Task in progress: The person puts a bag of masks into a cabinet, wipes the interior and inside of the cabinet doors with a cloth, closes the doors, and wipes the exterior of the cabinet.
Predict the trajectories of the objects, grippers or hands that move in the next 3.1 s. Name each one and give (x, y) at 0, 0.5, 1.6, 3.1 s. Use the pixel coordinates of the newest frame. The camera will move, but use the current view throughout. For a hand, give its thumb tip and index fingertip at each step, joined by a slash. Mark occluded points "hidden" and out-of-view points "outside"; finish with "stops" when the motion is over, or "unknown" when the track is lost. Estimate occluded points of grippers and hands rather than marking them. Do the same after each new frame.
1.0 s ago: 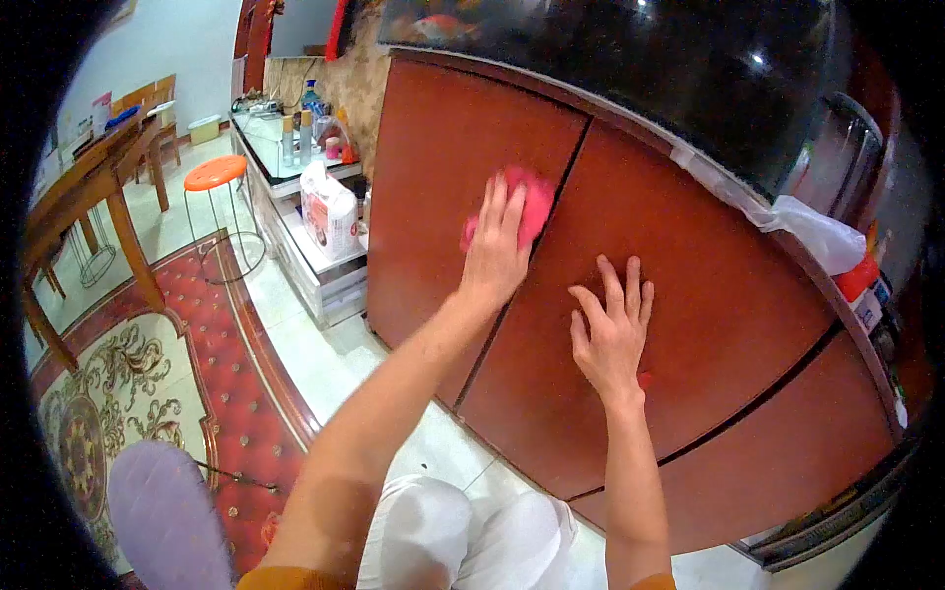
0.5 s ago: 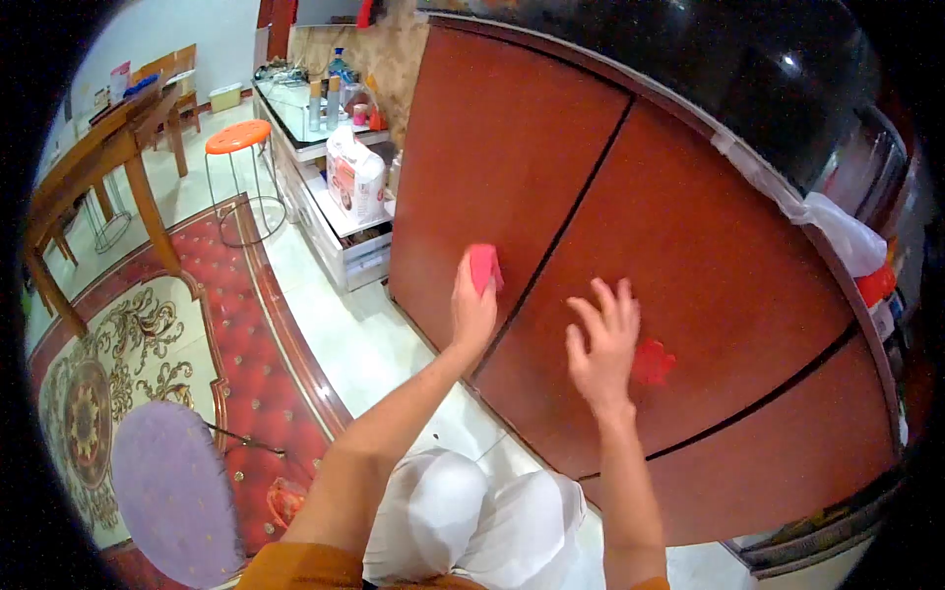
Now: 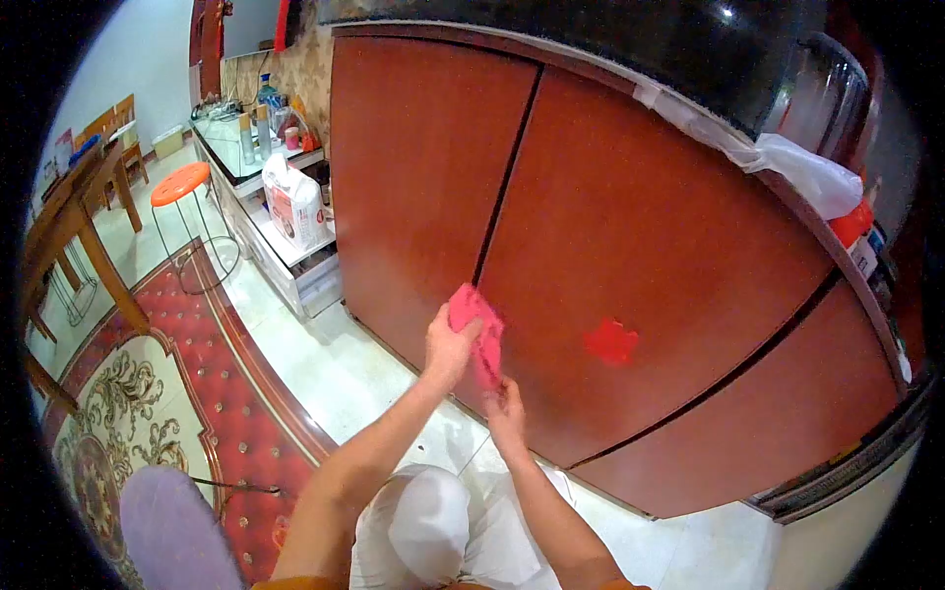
pink cleaning cloth: (478, 332) (494, 348) (424, 234) (385, 419)
left hand: (476, 320)/(462, 293) (493, 372)/(497, 336) (406, 346)/(405, 331) (314, 421)/(323, 415)
right hand: (485, 392)/(493, 379) (513, 381)/(512, 369) (423, 265)/(402, 243) (404, 376)/(369, 384)

